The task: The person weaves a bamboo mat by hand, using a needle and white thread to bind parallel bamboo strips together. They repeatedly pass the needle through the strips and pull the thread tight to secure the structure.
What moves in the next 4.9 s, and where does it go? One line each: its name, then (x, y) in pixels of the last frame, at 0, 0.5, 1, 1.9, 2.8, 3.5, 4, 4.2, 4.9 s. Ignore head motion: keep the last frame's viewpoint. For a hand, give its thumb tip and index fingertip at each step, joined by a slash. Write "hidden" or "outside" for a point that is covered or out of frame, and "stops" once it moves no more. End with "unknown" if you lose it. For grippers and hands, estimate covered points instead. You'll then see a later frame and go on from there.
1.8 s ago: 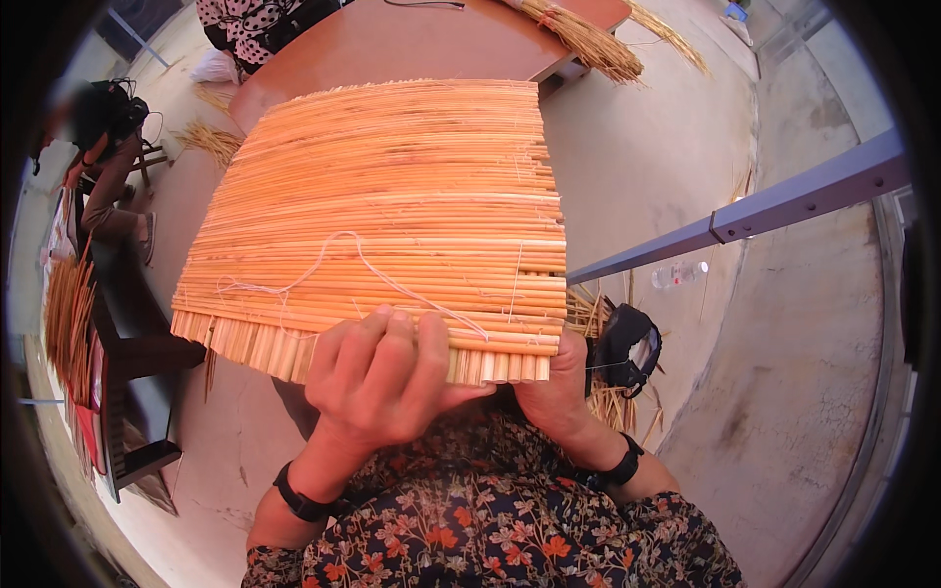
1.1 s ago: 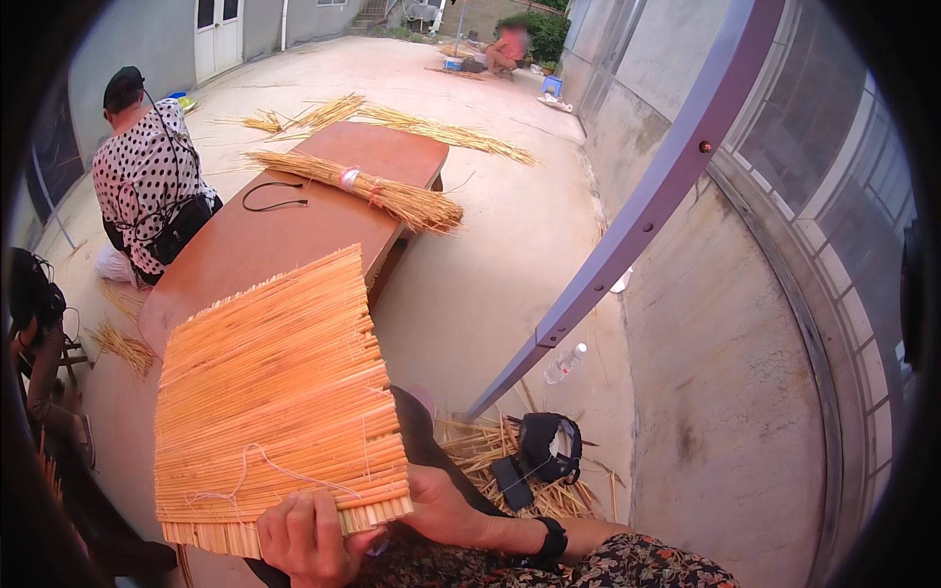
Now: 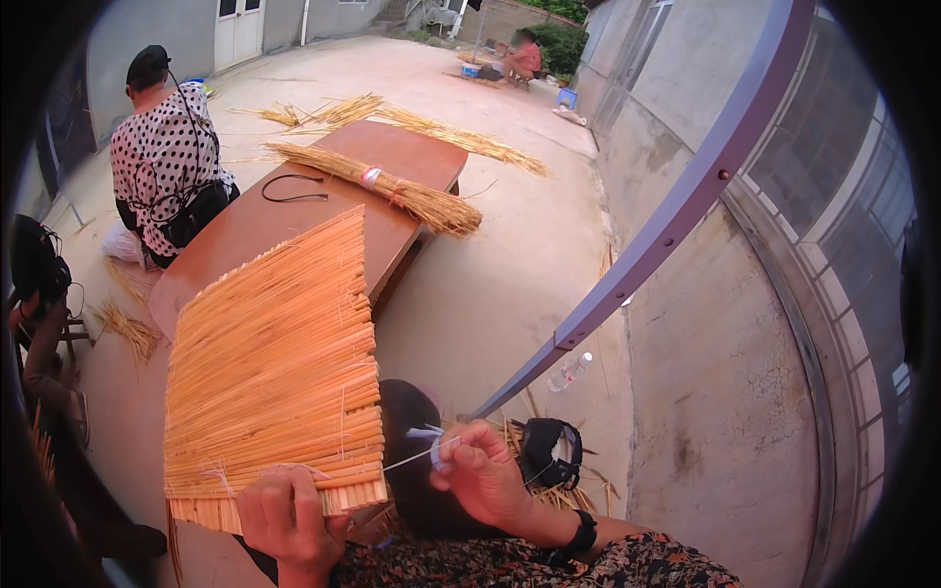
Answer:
bamboo strip mat: (273, 375) (286, 384) (291, 405) (306, 414) (346, 417) (417, 304) (418, 284) (419, 281) (449, 308)
white thread: (409, 459) (422, 471) (481, 474) (355, 479) (478, 497) (392, 403) (400, 397) (397, 399) (409, 387)
metal sewing needle: hidden hidden hidden hidden hidden (415, 348) (401, 287) (400, 284) (427, 344)
left hand: (354, 508)/(297, 471) (384, 497)/(326, 467) (386, 500)/(335, 473) (391, 500)/(333, 481) (410, 483)/(367, 463) (408, 293)/(351, 288) (412, 266)/(354, 266) (414, 264)/(352, 264) (419, 345)/(379, 329)
right hand: (464, 449)/(464, 451) (484, 430)/(471, 446) (553, 442)/(554, 454) (412, 457)/(392, 456) (470, 425)/(466, 436) (432, 360)/(407, 351) (421, 314)/(390, 286) (419, 311)/(391, 281) (443, 357)/(414, 344)

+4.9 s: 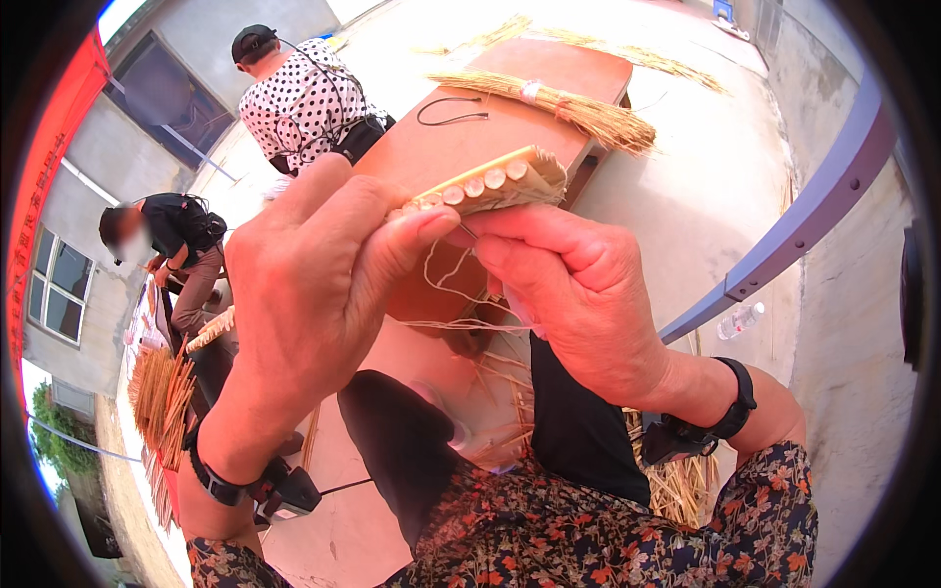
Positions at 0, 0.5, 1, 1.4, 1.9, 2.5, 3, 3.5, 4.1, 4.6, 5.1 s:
bamboo strip mat: (493, 181) (446, 366) (438, 379) (434, 380) (432, 382) (429, 383) (426, 383) (431, 377) (424, 372) (417, 356) (394, 356)
white thread: (448, 287) (510, 423) (510, 423) (510, 423) (510, 423) (510, 423) (510, 423) (510, 423) (510, 423) (510, 423) hidden
left hand: (440, 228)/(397, 210) (495, 490)/(440, 444) (484, 505)/(433, 463) (482, 502)/(437, 461) (482, 511)/(427, 457) (442, 489)/(432, 467) (460, 503)/(437, 466) (469, 492)/(455, 461) (458, 473)/(462, 454) (478, 450)/(469, 438) (478, 432)/(466, 432)
right hand: (490, 249)/(454, 231) (519, 461)/(499, 455) (515, 489)/(497, 468) (513, 496)/(494, 472) (512, 501)/(491, 476) (512, 508)/(489, 482) (515, 496)/(488, 471) (518, 489)/(503, 444) (523, 463)/(495, 441) (523, 433)/(523, 414) (535, 434)/(528, 423)

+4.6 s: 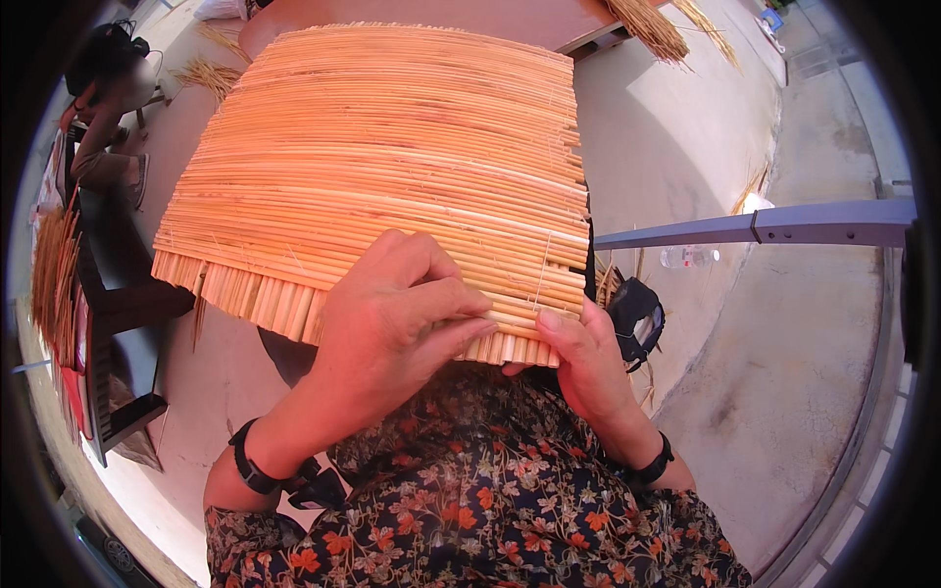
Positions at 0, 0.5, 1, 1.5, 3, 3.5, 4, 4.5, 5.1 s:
bamboo strip mat: (390, 176) (364, 173) (366, 172) (363, 165) (355, 200) stops
white thread: (543, 272) hidden hidden hidden outside (420, 187) (279, 250) (397, 403) (395, 519)
metal sewing needle: hidden hidden hidden hidden (374, 66) (325, 91) hidden hidden hidden
left hand: (479, 330)/(471, 310) (487, 304)/(470, 302) (501, 337)/(491, 315) (513, 335)/(492, 319) (360, 59)/(370, 77) (313, 79)/(325, 94) (235, 112)/(253, 149) (205, 472)/(243, 496) (257, 343)/(255, 326)

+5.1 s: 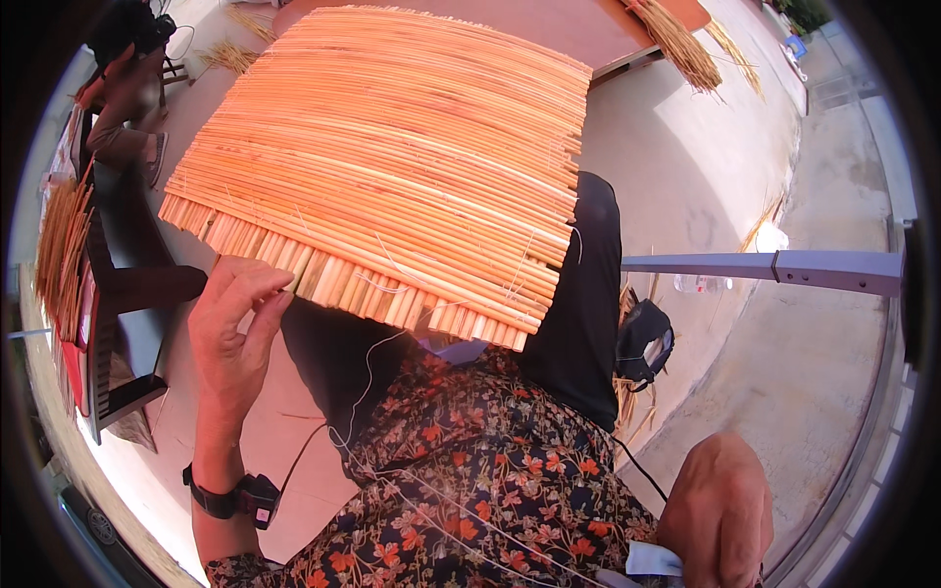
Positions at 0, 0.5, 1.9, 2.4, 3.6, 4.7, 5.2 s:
white thread: (419, 492) (439, 466) (412, 395) (404, 389) (456, 340) (451, 327) (451, 331)
metal sewing needle: hidden hidden hidden (508, 344) (521, 286) (507, 281) (506, 282)
left hand: (282, 295)/(284, 274) (356, 271)/(358, 261) (381, 265)/(382, 244) (418, 274)/(415, 254) (415, 297)/(449, 260) (411, 298)/(438, 259) (409, 298)/(436, 259)
right hand: (759, 577)/(743, 584) (715, 555)/(693, 564) (527, 370)/(515, 368) (503, 353)/(498, 356) (565, 308)/(538, 291) (560, 293)/(525, 285) (558, 288)/(522, 285)

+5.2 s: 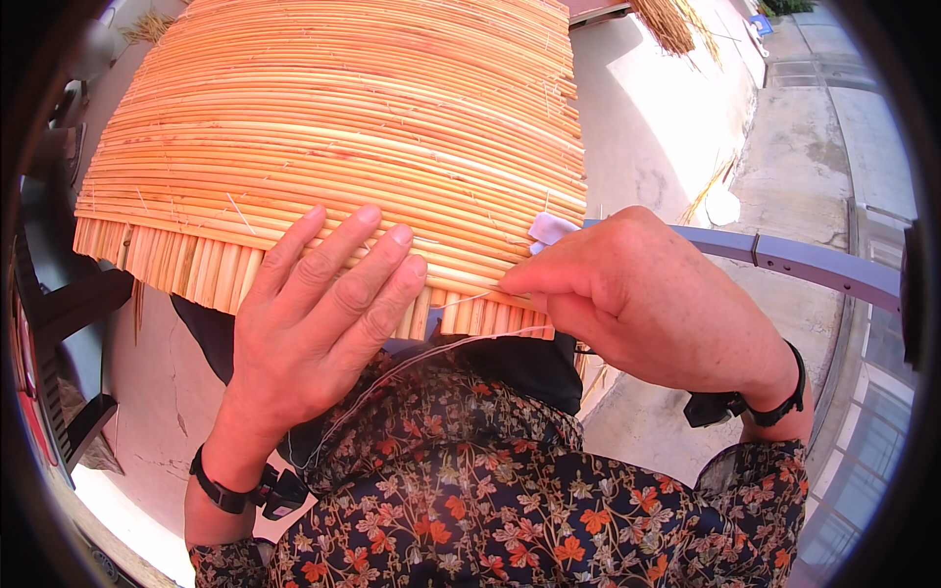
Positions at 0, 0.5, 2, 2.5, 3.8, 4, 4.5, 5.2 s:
bamboo strip mat: (353, 147) (346, 147) (331, 116) (390, 175) (292, 94) (320, 88) (398, 152) (394, 166)
white thread: (434, 348) (437, 342) (440, 346) (542, 358) (625, 188) (598, 264) (618, 249) (707, 357)
metal sewing needle: (497, 288) hidden hidden (589, 281) (557, 272) stops
left hand: (377, 312)/(407, 261) (381, 311)/(407, 261) (417, 302)/(440, 236) (505, 320)/(494, 282) (544, 208)/(505, 172) (549, 212)/(513, 191) (458, 277)/(438, 258) (454, 280)/(445, 261)
right hand: (558, 295)/(514, 289) (531, 285)/(536, 286) (539, 259)/(541, 259) (623, 293)/(612, 296) (499, 351)/(489, 242) (518, 286)/(501, 248) (734, 231)/(722, 239) unknown

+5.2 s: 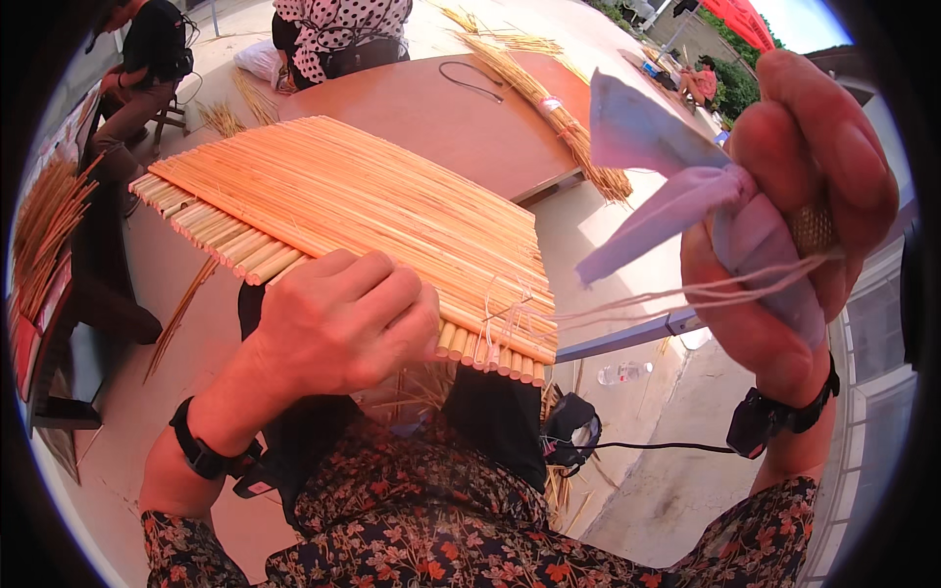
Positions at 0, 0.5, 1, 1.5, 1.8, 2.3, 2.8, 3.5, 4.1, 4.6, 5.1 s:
bamboo strip mat: (375, 220) (360, 218) (352, 217) (357, 216) (357, 217) (357, 217) (407, 325) (375, 279) (348, 305) (387, 272) (407, 293)
white thread: (647, 301) (572, 208) (495, 318) (489, 295) (514, 302) (484, 282) (409, 365) (423, 310) stops
metal sewing needle: (509, 307) (509, 307) (509, 307) (509, 307) (509, 307) (509, 307) (449, 314) hidden hidden hidden (472, 252)
left hand: (411, 314)/(402, 286) (409, 327)/(400, 296) (408, 331)/(402, 293) (408, 327)/(402, 294) (410, 327)/(404, 293) (412, 332)/(406, 291) (398, 341)/(350, 284) (410, 268)/(348, 209) (388, 313)/(299, 223) (416, 256)/(335, 181) (404, 279)/(336, 209)
right hand: (803, 93)/(830, 171) (641, 95)/(627, 86) (514, 328)/(490, 290) (515, 319)/(485, 236) (560, 305)/(514, 249) (547, 273)/(526, 255) (486, 306)/(479, 305) (509, 235)/(488, 235) (468, 250)/(451, 249) (507, 349)/(518, 330) (503, 406)/(461, 391)

